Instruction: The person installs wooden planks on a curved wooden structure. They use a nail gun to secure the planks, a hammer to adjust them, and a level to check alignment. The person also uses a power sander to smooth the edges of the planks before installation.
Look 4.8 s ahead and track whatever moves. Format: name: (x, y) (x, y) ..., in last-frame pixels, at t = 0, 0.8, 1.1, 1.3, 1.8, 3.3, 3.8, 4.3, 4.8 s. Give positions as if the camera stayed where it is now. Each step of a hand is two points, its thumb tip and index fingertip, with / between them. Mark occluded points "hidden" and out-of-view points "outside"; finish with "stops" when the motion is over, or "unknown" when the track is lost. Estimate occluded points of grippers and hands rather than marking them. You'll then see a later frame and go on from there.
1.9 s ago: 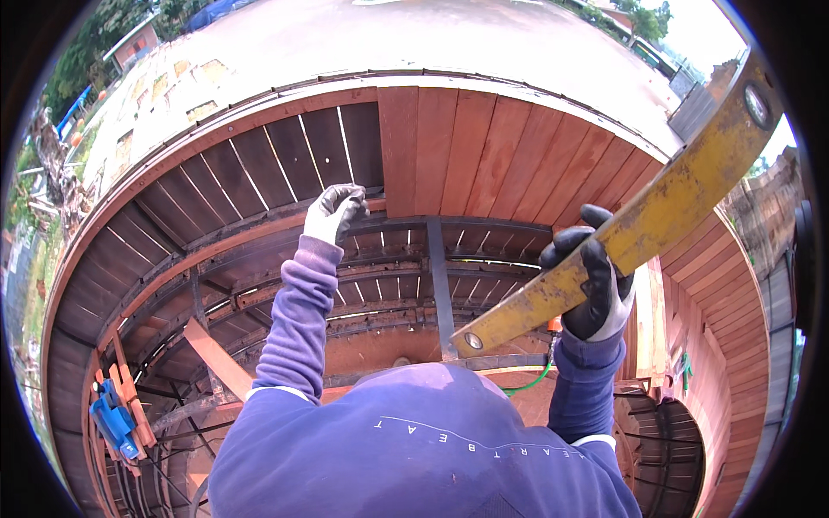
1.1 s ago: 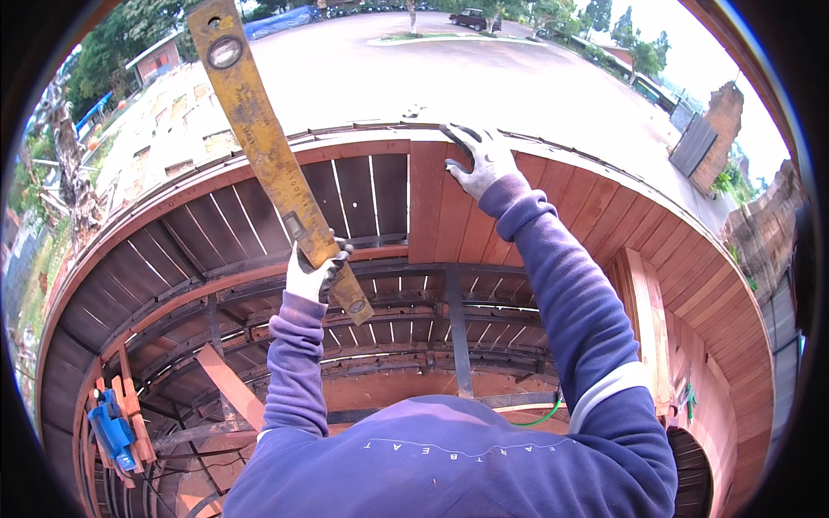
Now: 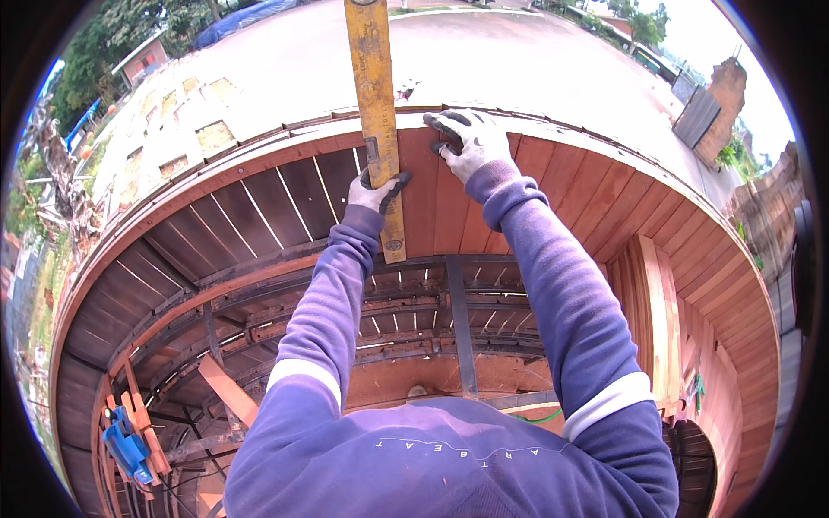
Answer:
yellow spirit level: (378, 129) (378, 107) (377, 105) (376, 104) (377, 104) (380, 104) (379, 109) stops

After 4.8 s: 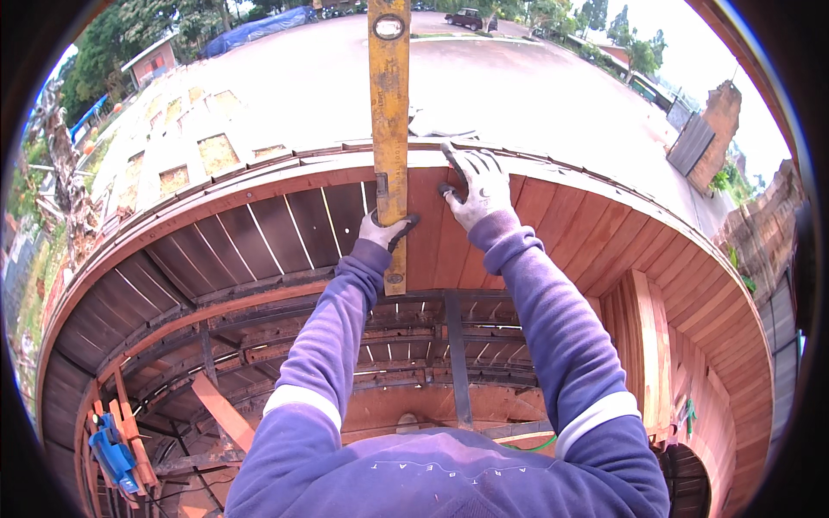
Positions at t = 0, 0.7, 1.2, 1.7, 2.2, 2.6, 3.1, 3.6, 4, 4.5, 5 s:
yellow spirit level: (390, 145) (384, 162) (385, 140) (383, 140) (383, 147) (387, 143) (388, 138) (386, 146) (381, 145) (367, 146) (374, 149)
orange pneumatic nail gun: hidden hidden hidden hidden hidden hidden hidden hidden (615, 363) (615, 363) (595, 363)
left hand: (410, 219)/(403, 210) (407, 222)/(400, 213) (410, 220)/(402, 212) (409, 221)/(400, 215) (408, 220)/(400, 214) (409, 221)/(401, 213) (410, 221)/(402, 211) (409, 222)/(401, 214) (409, 217)/(396, 209) (396, 213)/(385, 202) (399, 214)/(387, 201)
right hand: (446, 187)/(449, 143) (443, 193)/(448, 145) (444, 193)/(443, 154) (441, 193)/(441, 155) (441, 193)/(442, 154) (442, 192)/(443, 155) (443, 192)/(455, 137) (440, 190)/(458, 136) (478, 205)/(510, 159) (586, 397)/(608, 381) (553, 379)/(584, 355)

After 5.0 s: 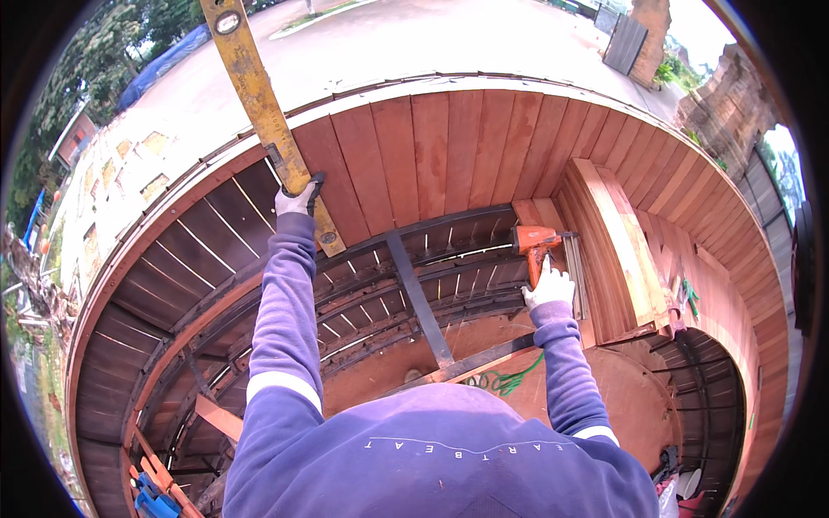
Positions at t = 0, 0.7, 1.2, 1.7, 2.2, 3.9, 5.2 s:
yellow spirit level: (273, 129) (282, 149) (288, 133) (290, 120) (293, 111) (248, 311) (317, 331)
orange pneumatic nail gun: (541, 255) (526, 252) (407, 191) (320, 163) (308, 166) (731, 401) (381, 304)
left hand: (316, 179)/(303, 172) (319, 178)/(305, 176) (326, 178)/(316, 177) (328, 182)/(316, 178) (329, 184)/(315, 176) (322, 390)/(291, 363) (362, 440)/(361, 416)
right hand: (526, 290)/(550, 257) (570, 290)/(576, 264) (447, 240)/(450, 220) (362, 206)/(363, 191) (364, 209)/(359, 181) (726, 305)/(724, 285) (411, 285)/(401, 263)

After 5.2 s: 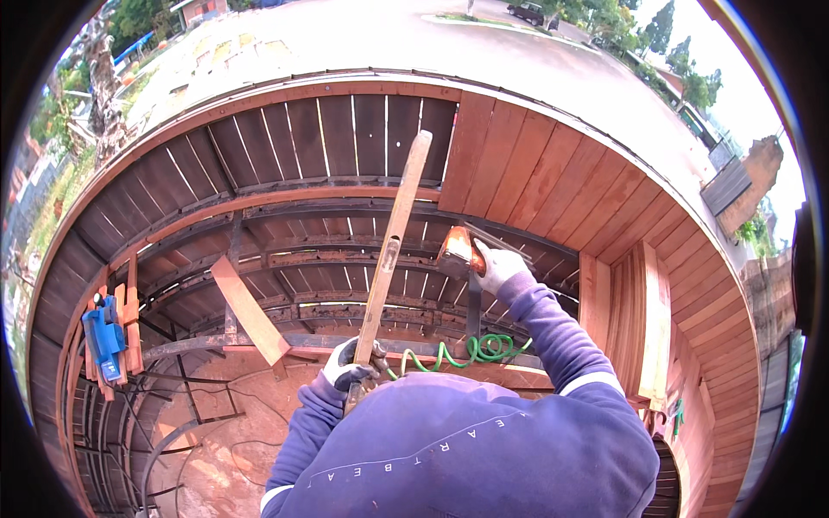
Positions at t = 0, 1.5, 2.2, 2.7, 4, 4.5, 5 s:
yellow spirit level: (391, 253) (357, 244) (356, 243) (356, 250) (371, 310) (307, 353) (303, 382)
orange pneumatic nail gun: (469, 253) (461, 246) (466, 255) (476, 288) stops
left hand: (369, 368)/(377, 349) (358, 341)/(363, 330) (357, 341)/(362, 329) (355, 335)/(360, 324) (373, 407)/(363, 386) (331, 449)/(315, 431) (308, 472)/(287, 456)
right hand: (478, 268)/(479, 246) (474, 261)/(474, 233) (474, 274)/(477, 246) (485, 307)/(488, 280) (485, 318)/(481, 292) (486, 313)/(482, 285) (484, 310)/(479, 282)

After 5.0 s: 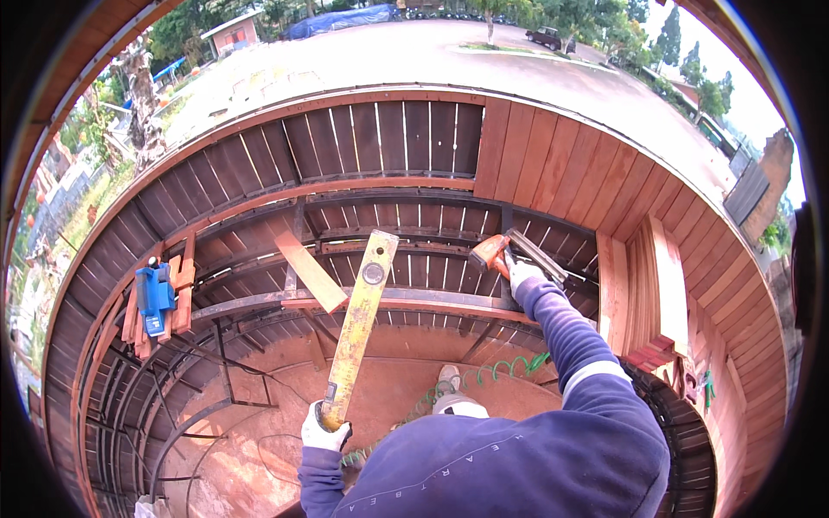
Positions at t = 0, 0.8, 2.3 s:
yellow spirit level: (356, 330) (312, 323) (283, 336)
left hand: (348, 423)/(330, 405) (352, 411)/(332, 400) (326, 404)/(312, 397)

